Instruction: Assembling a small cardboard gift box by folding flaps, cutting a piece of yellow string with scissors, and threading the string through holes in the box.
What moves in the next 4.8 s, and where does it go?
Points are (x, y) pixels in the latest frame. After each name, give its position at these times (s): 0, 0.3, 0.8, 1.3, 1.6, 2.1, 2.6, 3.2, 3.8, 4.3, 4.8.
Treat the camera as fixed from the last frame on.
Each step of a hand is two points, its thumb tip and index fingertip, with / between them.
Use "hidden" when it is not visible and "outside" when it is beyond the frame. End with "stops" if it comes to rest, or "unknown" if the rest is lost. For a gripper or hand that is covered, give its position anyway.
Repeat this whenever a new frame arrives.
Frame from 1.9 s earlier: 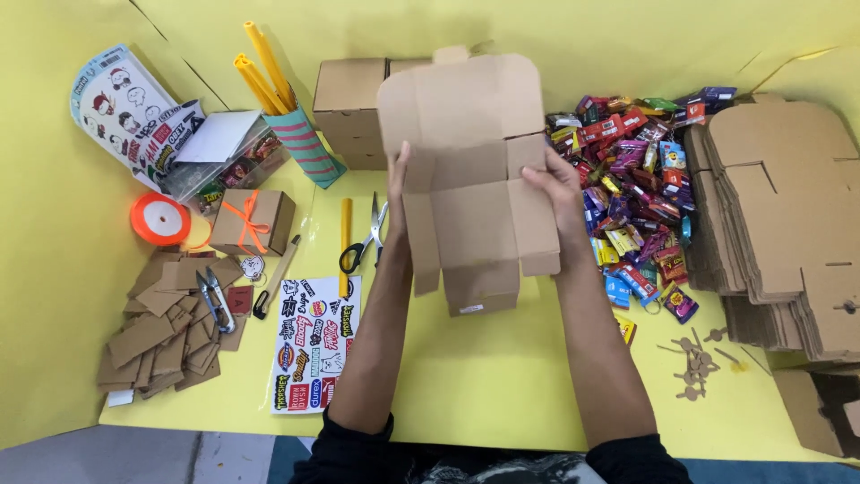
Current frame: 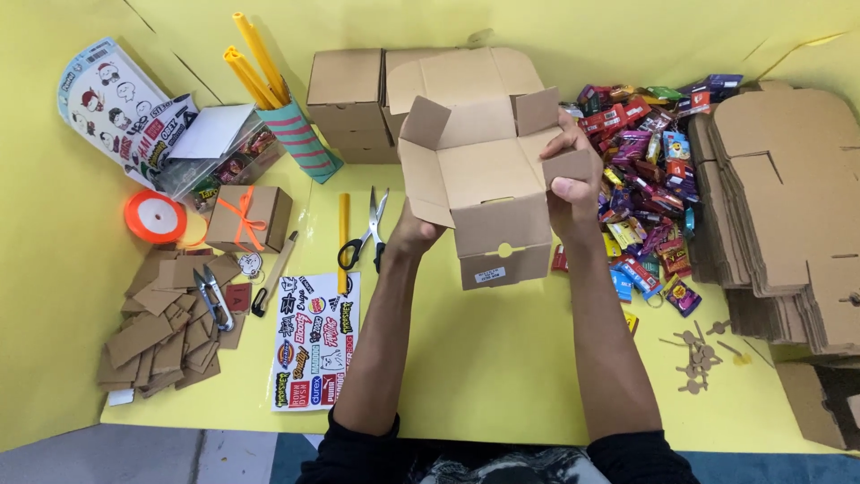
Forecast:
small folding cardboard box: (481, 168) (470, 157) (461, 152) (486, 156) (490, 158) (483, 175) (475, 172) (483, 173) (490, 171) (483, 161) (477, 152)
left hand: (434, 233)/(452, 157) (435, 183)/(426, 195) (427, 175)/(423, 145) (461, 190)/(426, 126) (460, 194)/(426, 130) (469, 214)/(440, 129) (464, 212)/(431, 138) (453, 238)/(445, 151) (472, 254)/(453, 157) (484, 222)/(445, 150) (465, 196)/(439, 145)
right hand: (556, 180)/(553, 161) (538, 165)/(543, 132) (505, 189)/(529, 149) (545, 178)/(607, 92) (572, 184)/(593, 94) (525, 202)/(551, 119) (495, 203)/(522, 144) (500, 194)/(527, 142) (519, 185)/(533, 140) (527, 178)/(525, 141) (499, 189)/(519, 141)

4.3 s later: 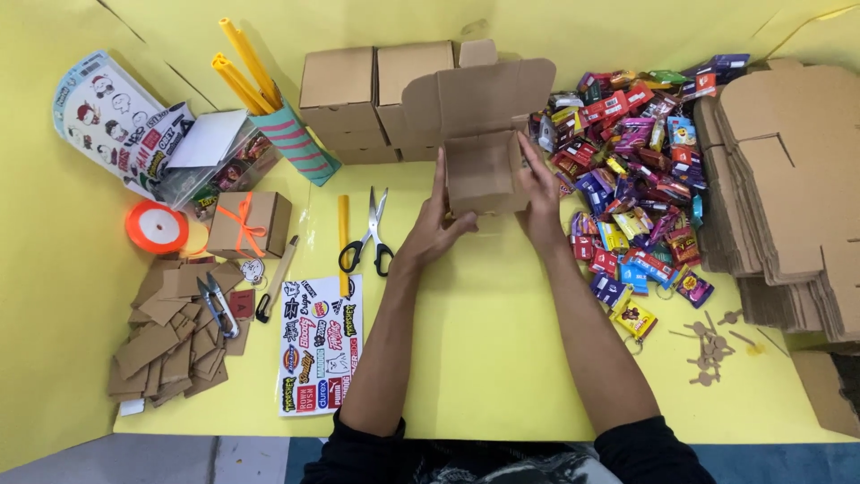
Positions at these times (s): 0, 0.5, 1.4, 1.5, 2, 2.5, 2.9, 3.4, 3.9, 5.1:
left hand: (484, 219)/(441, 146) (465, 192)/(436, 141) (465, 202)/(460, 169) (462, 203)/(455, 167) (466, 192)/(460, 170) (462, 183)/(460, 173) (460, 177)/(447, 164) (452, 184)/(439, 148) (427, 180)/(434, 160) (433, 177)/(414, 153)
right hand: (526, 171)/(524, 132) (499, 183)/(517, 133) (488, 186)/(487, 156) (488, 185)/(486, 163) (491, 163)/(488, 181) (489, 166)/(489, 173) (482, 172)/(498, 155) (513, 155)/(499, 149) (502, 166)/(499, 151) (512, 164)/(505, 155)

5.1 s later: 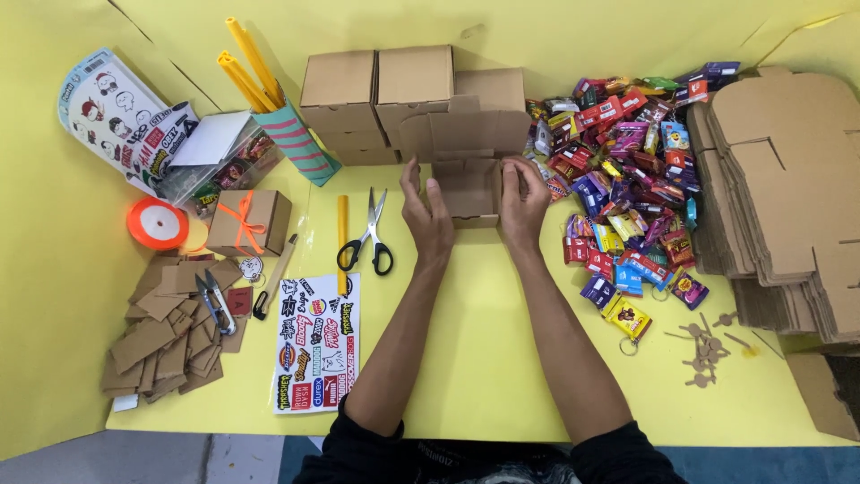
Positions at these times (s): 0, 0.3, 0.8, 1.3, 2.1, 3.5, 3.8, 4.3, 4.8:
black-handled scissors: (370, 234) (370, 234) (370, 234) (374, 242) (395, 180) (464, 164) (479, 175) (482, 191) (479, 195)
yellow strip: (343, 242) (343, 242) (343, 242) (353, 211) (368, 164) (444, 147) (447, 149) (461, 174) (459, 179)
left hand: (431, 181)/(413, 158) (413, 182)/(416, 168) (382, 147)/(399, 170) (350, 199)/(335, 206) (373, 169)/(373, 161) (445, 147)/(455, 146) (451, 148)/(461, 151) (465, 175)/(473, 178) (459, 180)/(467, 183)
right hand: (508, 169)/(501, 160) (517, 167)/(508, 163) (448, 145)/(441, 176) (367, 230)/(389, 232) (392, 182)/(405, 188) (460, 192)/(461, 156) (468, 204)/(464, 170) (478, 211)/(477, 218) (476, 210)/(485, 231)

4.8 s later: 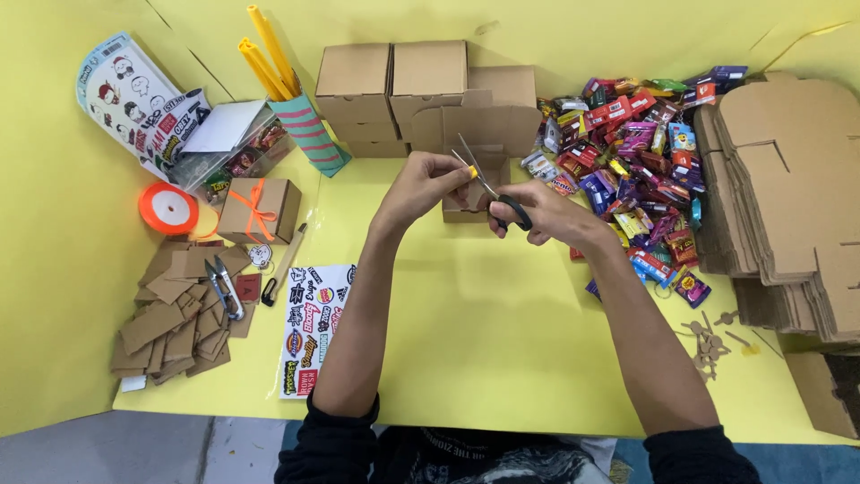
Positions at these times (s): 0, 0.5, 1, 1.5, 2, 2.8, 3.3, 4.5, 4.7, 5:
black-handled scissors: (490, 190) (487, 198) (485, 201) (479, 207) (483, 214) stops
yellow strip: (470, 173) (467, 184) (461, 189) (458, 198) (448, 205) (460, 190) (460, 196) (456, 200) (456, 203) (458, 189)
left hand: (470, 176)/(478, 178) (466, 186)/(471, 190) (465, 187)/(470, 190) (463, 195)/(464, 202) (458, 199)/(464, 206) (459, 192)/(468, 193) (458, 198)/(468, 197) (455, 201)/(464, 208) (455, 204)/(464, 211) (455, 192)/(463, 192)
right hand: (487, 205)/(495, 226) (485, 214)/(500, 239) (481, 217)/(495, 240) (475, 220)/(492, 241) (472, 230)/(487, 244) (478, 234)/(483, 236) (474, 228)/(487, 246) (471, 237)/(493, 248) (474, 232)/(493, 242) (475, 238)/(484, 241)

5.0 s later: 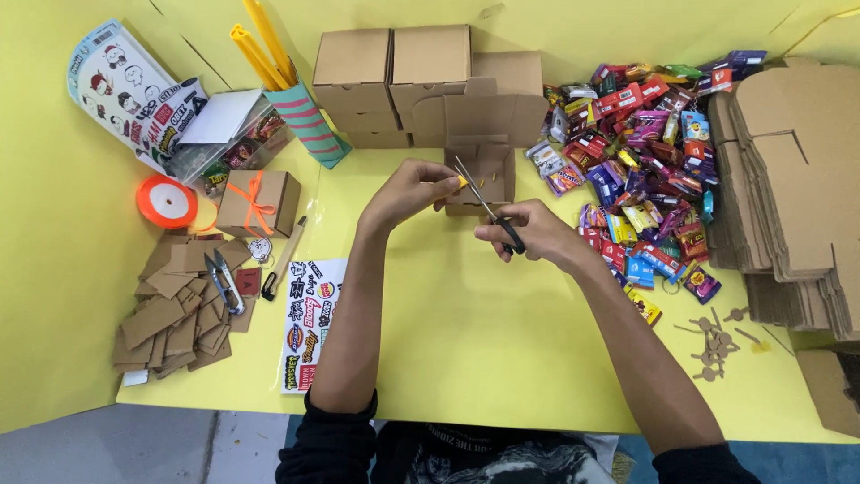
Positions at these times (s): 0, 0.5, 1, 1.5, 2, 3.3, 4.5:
yellow strip: (461, 183) (463, 189) (464, 190) (463, 193) (458, 183) (451, 199) (464, 191)

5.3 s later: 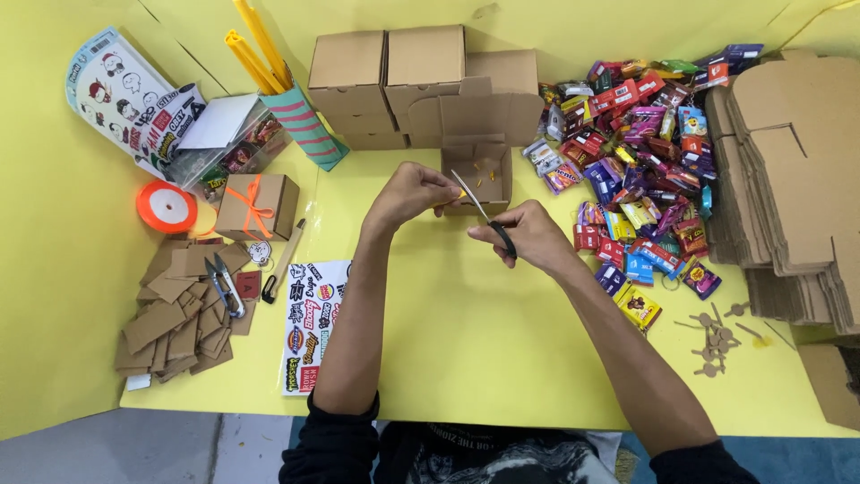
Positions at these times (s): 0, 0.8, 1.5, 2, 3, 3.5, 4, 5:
black-handled scissors: (486, 216) (484, 214) (483, 216) (484, 218) (482, 215) (483, 215) (484, 219) (391, 212)
yellow strip: (457, 196) (460, 193) (459, 193) (457, 195) (459, 192) (460, 192) (458, 197) (352, 229)
left hand: (456, 195)/(462, 191) (457, 196)/(463, 189) (457, 197)/(462, 190) (454, 195)/(445, 177) (459, 193)/(448, 172) (457, 194)/(448, 172) (455, 195)/(444, 177) (355, 185)/(354, 180)
right hand: (471, 237)/(491, 250) (470, 232)/(483, 244) (468, 237)/(483, 243) (468, 236)/(486, 247) (466, 234)/(477, 242) (469, 232)/(483, 245) (466, 235)/(493, 253) (384, 230)/(395, 226)

